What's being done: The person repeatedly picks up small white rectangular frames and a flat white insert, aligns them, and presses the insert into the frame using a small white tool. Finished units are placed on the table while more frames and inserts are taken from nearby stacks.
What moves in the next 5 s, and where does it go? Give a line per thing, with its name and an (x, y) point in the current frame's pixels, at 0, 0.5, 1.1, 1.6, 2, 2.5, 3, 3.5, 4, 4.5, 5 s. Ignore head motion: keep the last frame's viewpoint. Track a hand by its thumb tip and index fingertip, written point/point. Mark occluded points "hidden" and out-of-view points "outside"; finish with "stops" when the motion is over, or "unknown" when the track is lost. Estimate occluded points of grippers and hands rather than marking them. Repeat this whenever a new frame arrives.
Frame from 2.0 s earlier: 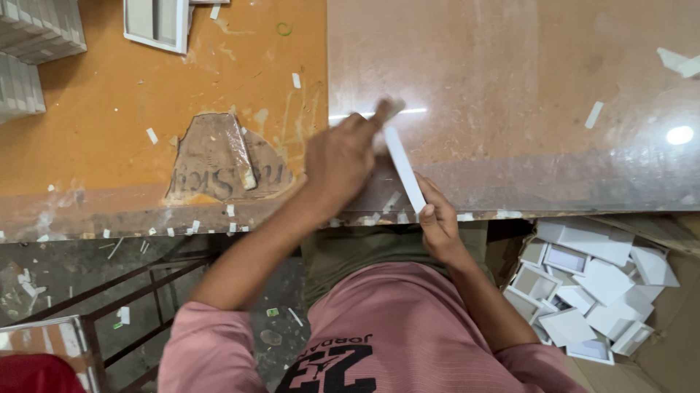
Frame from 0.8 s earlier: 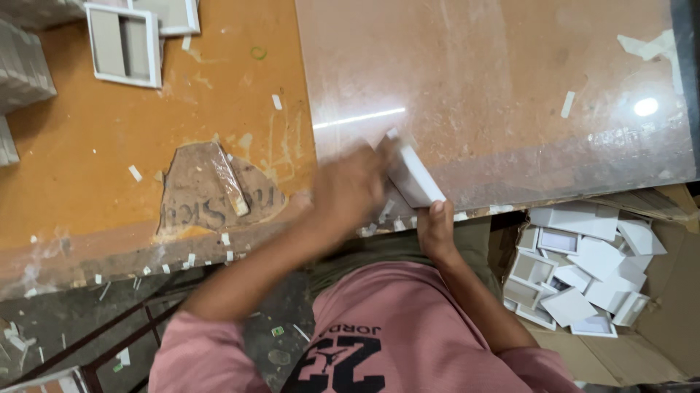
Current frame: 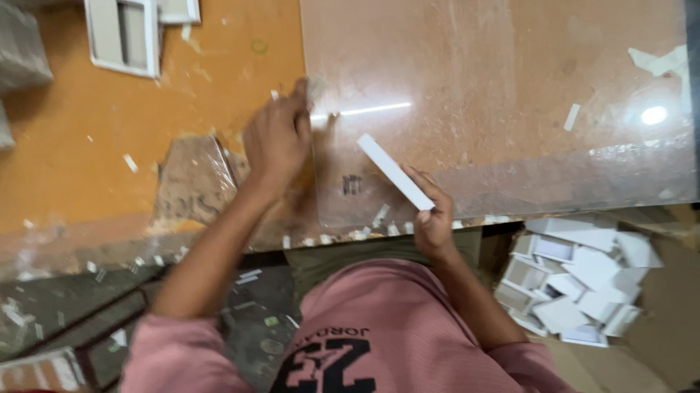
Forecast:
small flat whitish pressing tool: (314, 87) (411, 156) (438, 191) (410, 112) (413, 157) (447, 118) (406, 195) (368, 185) (350, 165) (353, 163) (346, 161)
white square box frame: (396, 174) (401, 172) (413, 179) (419, 162) (415, 141) (425, 149) (412, 155) (650, 285) (637, 283) (625, 280) (625, 280)
white square box frame: hidden hidden hidden outside outside outside outside outside outside (372, 127) (345, 140)
left hand: (315, 103)/(313, 77) (376, 178)/(398, 149) (403, 189)/(436, 160) (393, 130)/(403, 119) (392, 176)/(406, 156) (424, 129)/(434, 111) (386, 197)/(401, 186) (347, 195)/(357, 178) (339, 178)/(340, 164) (340, 178)/(341, 162) (333, 183)/(334, 167)
right hand: (424, 215)/(406, 166) (409, 214)/(401, 172) (400, 212)/(400, 177) (416, 200)/(483, 132) (403, 192)/(466, 127) (405, 187)/(466, 126) (413, 205)/(438, 140) (554, 264)/(612, 228) (480, 0)/outside (394, 111)/(416, 60) (383, 129)/(395, 92)

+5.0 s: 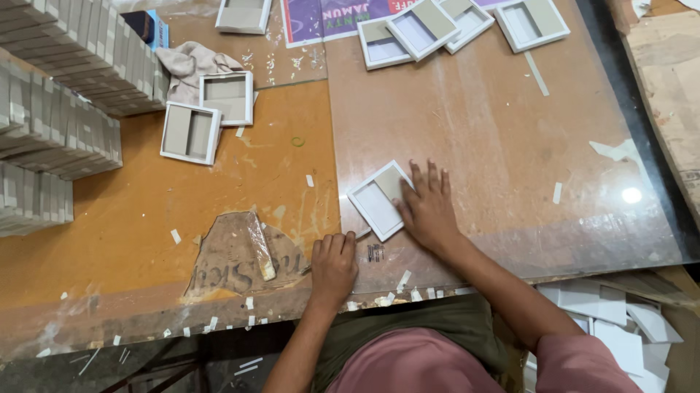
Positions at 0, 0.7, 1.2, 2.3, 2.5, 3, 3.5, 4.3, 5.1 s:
small flat whitish pressing tool: (361, 234) (417, 218) (397, 180) (425, 206) (413, 196) (439, 254) (413, 224) (411, 251) (430, 235)
white square box frame: (383, 200) (391, 213) (407, 200) (448, 214) (454, 214) (428, 215) (419, 225) (436, 201) (435, 228)
left hand: (349, 253)/(351, 238) (392, 234)/(403, 201) (387, 210)/(394, 175) (416, 226)/(431, 199) (406, 213)/(401, 215) (415, 260)/(439, 238) (399, 232)/(415, 207) (391, 257)/(407, 242) (404, 248)/(425, 224)
right hand: (392, 207)/(401, 179) (446, 218)/(404, 220) (431, 201)/(404, 206) (442, 247)/(427, 228) (440, 249)/(430, 228) (423, 258)/(414, 226) (433, 256)/(404, 242) (435, 254)/(425, 216) (433, 283)/(408, 249)

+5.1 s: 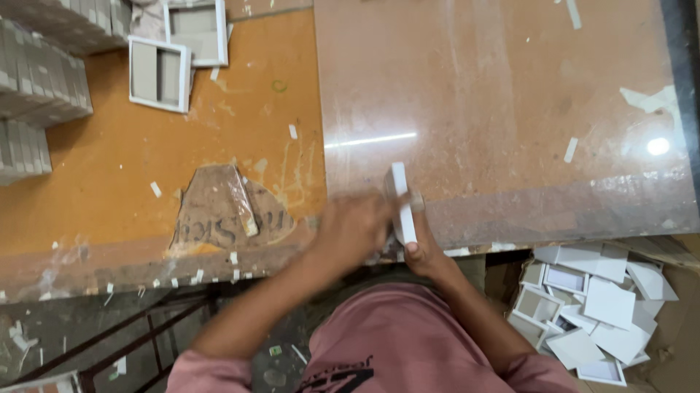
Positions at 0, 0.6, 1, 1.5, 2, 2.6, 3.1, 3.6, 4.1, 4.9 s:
small flat whitish pressing tool: (413, 200) (370, 149) (403, 157) (381, 191) (449, 161) (420, 196) (363, 177) (370, 216) (350, 187) (343, 177)
white square box frame: (401, 204) (404, 200) (422, 185) (419, 179) (409, 188) (403, 178) (413, 175) (417, 176) hidden hidden
white square box frame: outside outside outside outside outside outside outside outside outside (401, 145)
left hand: (384, 212)/(409, 187) (357, 160)/(365, 137) (386, 169)/(396, 154) (382, 210)/(388, 196) (439, 176)/(439, 171) (408, 213)/(417, 198) (406, 144)/(409, 133) (358, 227)/(374, 213) (347, 209)/(345, 188) (339, 192)/(336, 174)
right hand: (415, 249)/(395, 209) (428, 217)/(409, 186) (419, 228)/(451, 172) (420, 220)/(443, 171) (422, 221)/(490, 150) (421, 228)/(431, 172) (426, 215)/(449, 170) (435, 213)/(453, 158) (531, 258)/(609, 220) (423, 182)/(421, 164)

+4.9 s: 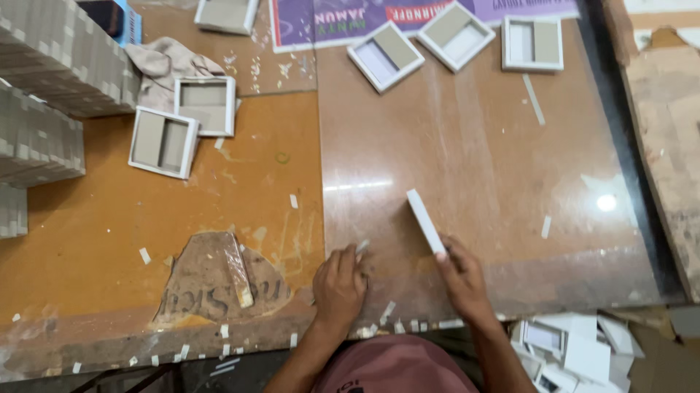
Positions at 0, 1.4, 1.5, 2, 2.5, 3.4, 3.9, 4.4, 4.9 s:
small flat whitish pressing tool: (361, 247) (389, 230) (368, 208) (388, 268) (392, 256) (329, 214) (395, 285) (428, 316) (402, 272)
white square box frame: (424, 223) (397, 264) (393, 262) (396, 250) (390, 269) (384, 271) (406, 268) (396, 279) (418, 271)
left hand: (357, 261)/(355, 243) (374, 256)/(390, 228) (356, 232)/(364, 206) (380, 278)/(387, 251) (381, 278)/(397, 250) (332, 240)/(329, 223) (393, 293)/(399, 274) (407, 326)/(427, 306) (384, 290)/(397, 271)
right hand: (438, 253)/(433, 234) (407, 298)/(395, 264) (402, 299)/(392, 266) (414, 288)/(392, 271) (417, 299)/(396, 285) (401, 310)/(399, 291) (418, 307)/(400, 256) (418, 326)/(398, 291) (401, 311)/(394, 286)

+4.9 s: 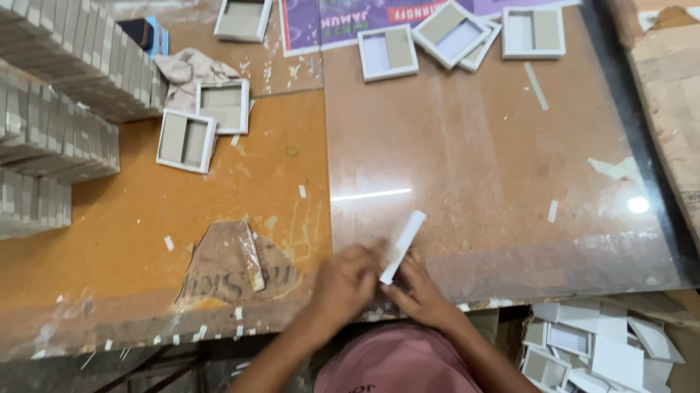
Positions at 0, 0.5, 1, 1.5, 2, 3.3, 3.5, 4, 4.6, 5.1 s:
small flat whitish pressing tool: (385, 247) (364, 216) (349, 197) (404, 249) (370, 196) (428, 243) (415, 188) (449, 247) (421, 244) (396, 211)
white square box frame: (402, 248) (376, 250) (379, 238) (399, 242) (427, 243) (435, 214) (419, 229) (419, 229) (408, 238) (399, 234)
left hand: (368, 264)/(381, 246) (359, 248)/(368, 227) (339, 210)/(345, 204) (389, 265)/(398, 243) (372, 209)/(369, 184) (412, 248)/(428, 230) (411, 197)/(410, 187) (446, 263)/(454, 251) (412, 268)/(413, 241) (400, 224)/(396, 212)
right hand: (389, 288)/(383, 266) (380, 285)/(380, 277) (400, 280)/(395, 270) (393, 280)/(394, 266) (423, 266)/(415, 277) (436, 249)/(452, 226) (427, 262)/(440, 236) (433, 264)/(446, 225) (424, 269)/(430, 231) (403, 273)/(435, 220)

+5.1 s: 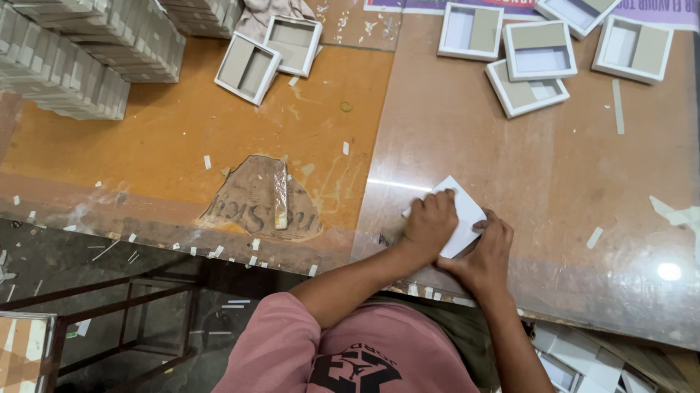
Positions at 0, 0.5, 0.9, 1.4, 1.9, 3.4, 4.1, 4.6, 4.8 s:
small flat whitish pressing tool: (446, 193) (458, 194) (432, 158) (428, 158) (425, 144) (443, 214) (445, 182) (450, 225) (446, 202)
white square box frame: (447, 216) (449, 218) (593, 360) hidden hidden (608, 349) stops
white square box frame: (539, 50) (539, 50) (539, 50) (557, 46) (470, 204) (477, 209) (473, 212) (478, 220) (468, 231)
left hand: (446, 208)/(446, 194) (454, 207)/(460, 190) (423, 177)/(428, 160) (421, 174)/(422, 158) (417, 153)/(419, 146) (415, 219)/(434, 212) (433, 202)/(444, 184) (437, 234)/(449, 216) (433, 209)/(446, 190)
right hand: (436, 257)/(485, 213) (439, 254)/(491, 212) (547, 372)/(642, 358) (511, 83)/(546, 57) (477, 235)/(471, 229) (441, 262)/(440, 239) (464, 251)/(449, 223) (421, 259)/(433, 223) (420, 278)/(437, 215)

